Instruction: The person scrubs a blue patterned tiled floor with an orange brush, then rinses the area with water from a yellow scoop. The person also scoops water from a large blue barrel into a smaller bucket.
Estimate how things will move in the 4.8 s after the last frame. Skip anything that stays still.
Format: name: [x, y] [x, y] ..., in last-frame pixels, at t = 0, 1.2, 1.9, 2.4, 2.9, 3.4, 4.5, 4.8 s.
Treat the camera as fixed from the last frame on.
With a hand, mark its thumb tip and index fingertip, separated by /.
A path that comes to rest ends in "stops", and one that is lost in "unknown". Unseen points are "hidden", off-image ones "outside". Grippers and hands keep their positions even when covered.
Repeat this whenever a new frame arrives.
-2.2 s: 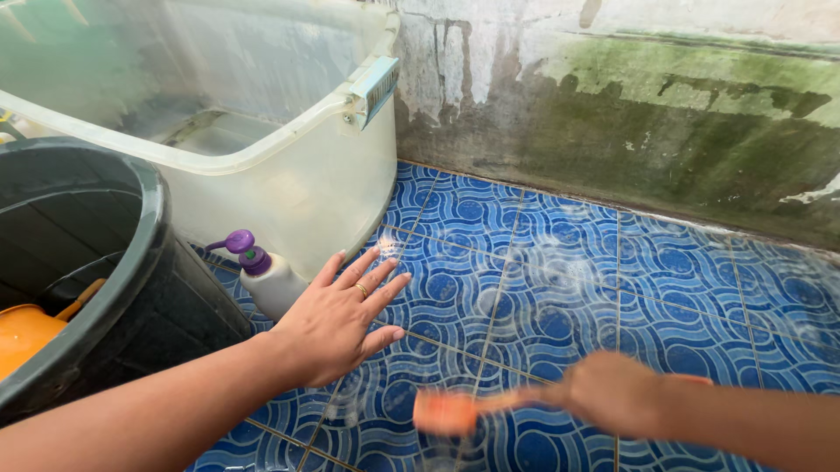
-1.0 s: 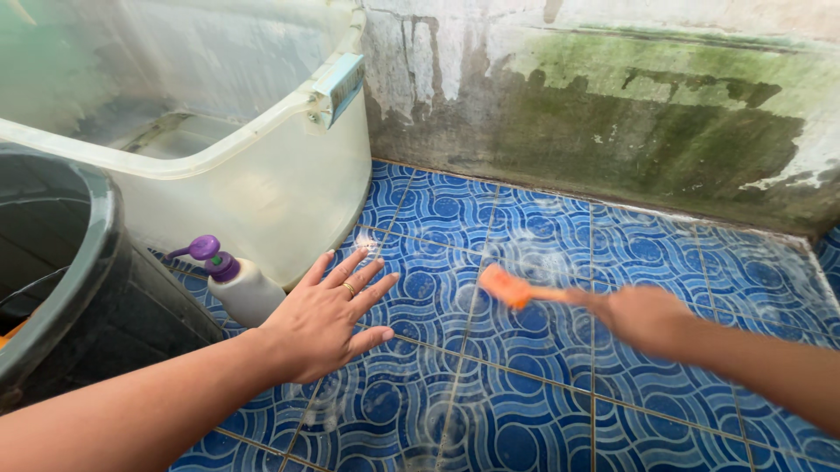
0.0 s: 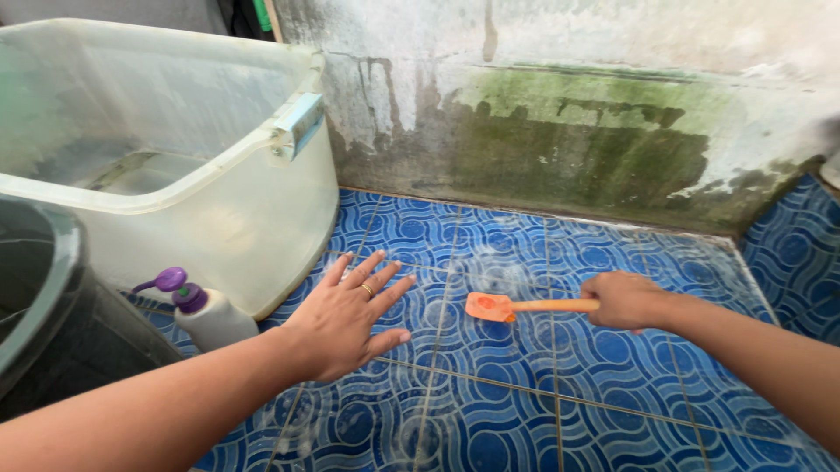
orange long-handled scrub brush: [554, 305] [485, 350] [509, 339] [528, 388] [565, 403] [611, 398] [686, 408] [523, 387]
left hand: [406, 335]/[407, 275] [409, 332]/[410, 276] [412, 334]/[415, 279] [433, 331]/[436, 277] [459, 335]/[465, 281] [468, 337]/[476, 285] [451, 342]/[463, 284] [452, 347]/[462, 288]
right hand: [596, 317]/[591, 315] [524, 365]/[519, 349] [549, 354]/[550, 348] [591, 425]/[560, 385] [627, 448]/[598, 407] [670, 436]/[655, 417] [773, 439]/[723, 400] [608, 415]/[556, 385]

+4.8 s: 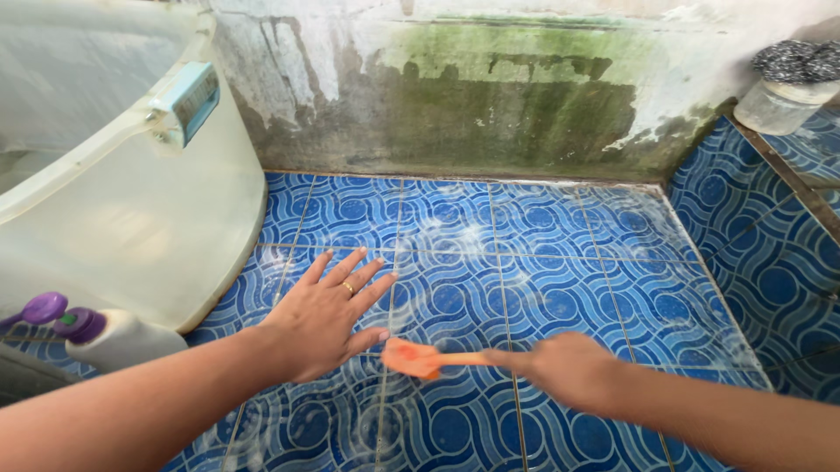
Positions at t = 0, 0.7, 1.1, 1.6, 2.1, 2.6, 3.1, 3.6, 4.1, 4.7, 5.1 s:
orange long-handled scrub brush: [467, 359] [442, 395] [586, 386] [531, 394] [493, 394] [457, 364] [533, 355] [589, 355] [520, 338] [553, 379] [664, 321]
left hand: [384, 333]/[392, 270] [378, 337]/[385, 274] [373, 334]/[383, 272] [372, 334]/[379, 273] [379, 333]/[387, 273] [386, 335]/[392, 275] [381, 335]/[387, 274] [378, 330]/[385, 270] [372, 325]/[380, 265] [441, 308]/[445, 249] [465, 309]/[476, 256]
right hand: [547, 375]/[498, 353] [527, 404]/[473, 385] [676, 393]/[611, 368] [607, 408]/[545, 382] [562, 408]/[515, 387] [542, 377]/[488, 357] [610, 371]/[555, 342] [663, 367]/[609, 345] [591, 362]/[542, 336] [627, 403]/[591, 369] [691, 333]/[693, 326]

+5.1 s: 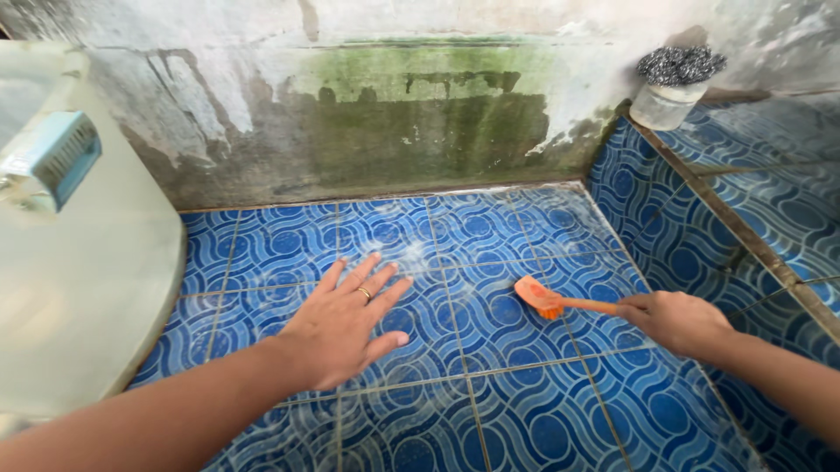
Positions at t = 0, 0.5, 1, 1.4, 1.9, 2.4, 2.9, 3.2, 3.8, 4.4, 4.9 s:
orange long-handled scrub brush: [597, 307] [622, 323] [610, 369] [543, 399] [607, 362] [622, 345] [584, 341] [525, 377] [524, 400] [518, 392] [617, 354]
left hand: [403, 337]/[408, 279] [404, 335]/[409, 279] [408, 339]/[411, 287] [409, 344]/[410, 290] [402, 344]/[405, 292] [398, 344]/[402, 292] [392, 345]/[394, 295] [394, 346]/[395, 293] [394, 342]/[393, 289] [394, 341]/[394, 287] [402, 340]/[402, 287]
right hand: [621, 314]/[623, 307] [650, 319]/[654, 324] [641, 368]/[652, 370] [576, 384]/[586, 382] [631, 357]/[644, 349] [640, 338]/[649, 328] [604, 337]/[617, 334] [557, 370]/[569, 368] [555, 392]/[564, 388] [548, 389]/[557, 384] [646, 353]/[665, 362]

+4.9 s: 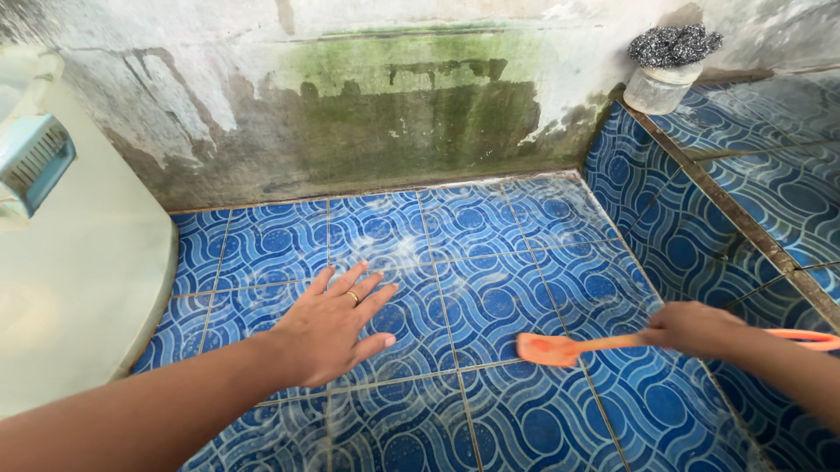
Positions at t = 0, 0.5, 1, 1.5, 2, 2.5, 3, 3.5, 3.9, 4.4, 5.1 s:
orange long-handled scrub brush: [613, 342] [621, 339] [517, 358] [505, 315] [574, 266] [488, 327] [569, 291] [639, 305] [563, 393] [617, 396] [617, 404]
left hand: [391, 339]/[391, 284] [390, 338]/[391, 284] [384, 336]/[383, 282] [384, 334]/[381, 280] [377, 332]/[374, 278] [372, 335]/[371, 280] [373, 339]/[373, 280] [409, 321]/[409, 263] [462, 300]/[464, 247] [495, 311]/[502, 260] [502, 304]/[508, 252]
right hand: [642, 341]/[662, 348] [641, 340]/[662, 349] [548, 367]/[547, 358] [542, 333]/[511, 310] [596, 287]/[576, 246] [530, 347]/[510, 318] [596, 307]/[587, 293] [671, 323]/[661, 310] [633, 421]/[603, 387] [668, 443]/[640, 404] [679, 451]/[666, 428]

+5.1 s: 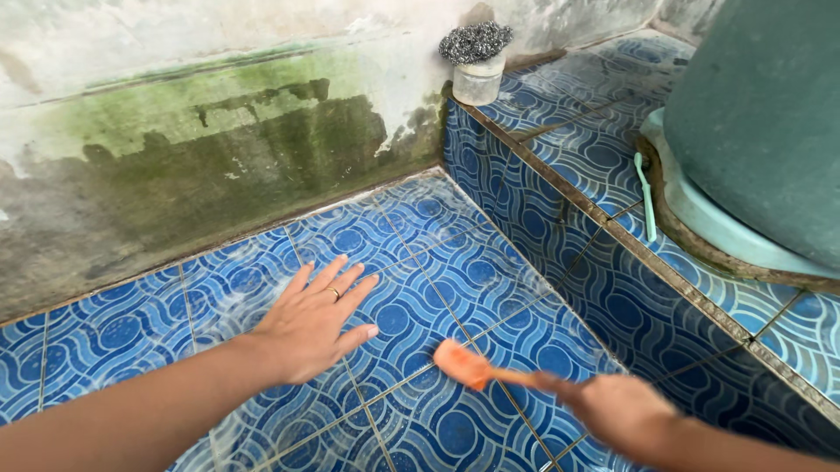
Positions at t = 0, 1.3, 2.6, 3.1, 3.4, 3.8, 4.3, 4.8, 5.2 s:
orange long-handled scrub brush: [517, 378] [524, 354] [519, 347] [560, 319] [575, 314] [491, 352] [594, 312] [558, 275] [570, 289]
left hand: [374, 331]/[371, 276] [377, 342]/[381, 288] [383, 337]/[382, 286] [386, 338]/[387, 287] [387, 337]/[387, 287] [391, 334]/[391, 284] [391, 334]/[395, 284] [388, 339]/[388, 288] [385, 331]/[386, 283]
right hand: [570, 400]/[559, 383] [589, 392]/[546, 346] [573, 371]/[534, 336] [592, 348]/[569, 324] [610, 330]/[586, 306] [552, 374]/[521, 344] [619, 337]/[595, 297] [597, 301]/[568, 275] [619, 321]/[577, 286]

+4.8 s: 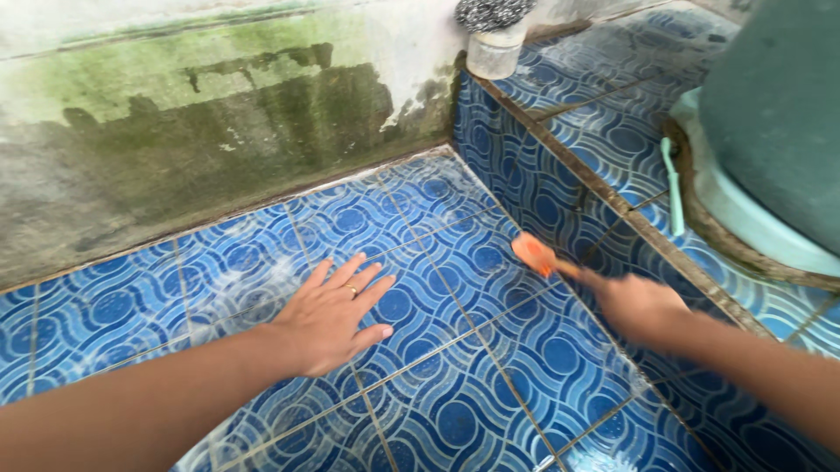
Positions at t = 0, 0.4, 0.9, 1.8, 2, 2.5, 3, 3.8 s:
orange long-handled scrub brush: [568, 269] [580, 284] [551, 239] [556, 244] [534, 220] [576, 287] [476, 318] [512, 249]
left hand: [387, 332]/[388, 278] [385, 324]/[387, 272] [388, 325]/[387, 276] [388, 329]/[388, 276] [380, 328]/[379, 275] [344, 342]/[343, 282] [320, 351]/[320, 288] [261, 377]/[253, 314]
right hand: [609, 298]/[579, 269] [631, 320]/[588, 281] [591, 256]/[554, 237] [591, 263]/[560, 241] [554, 241]/[535, 222] [606, 313]/[595, 287] [529, 350]/[518, 328] [519, 251]/[528, 268]

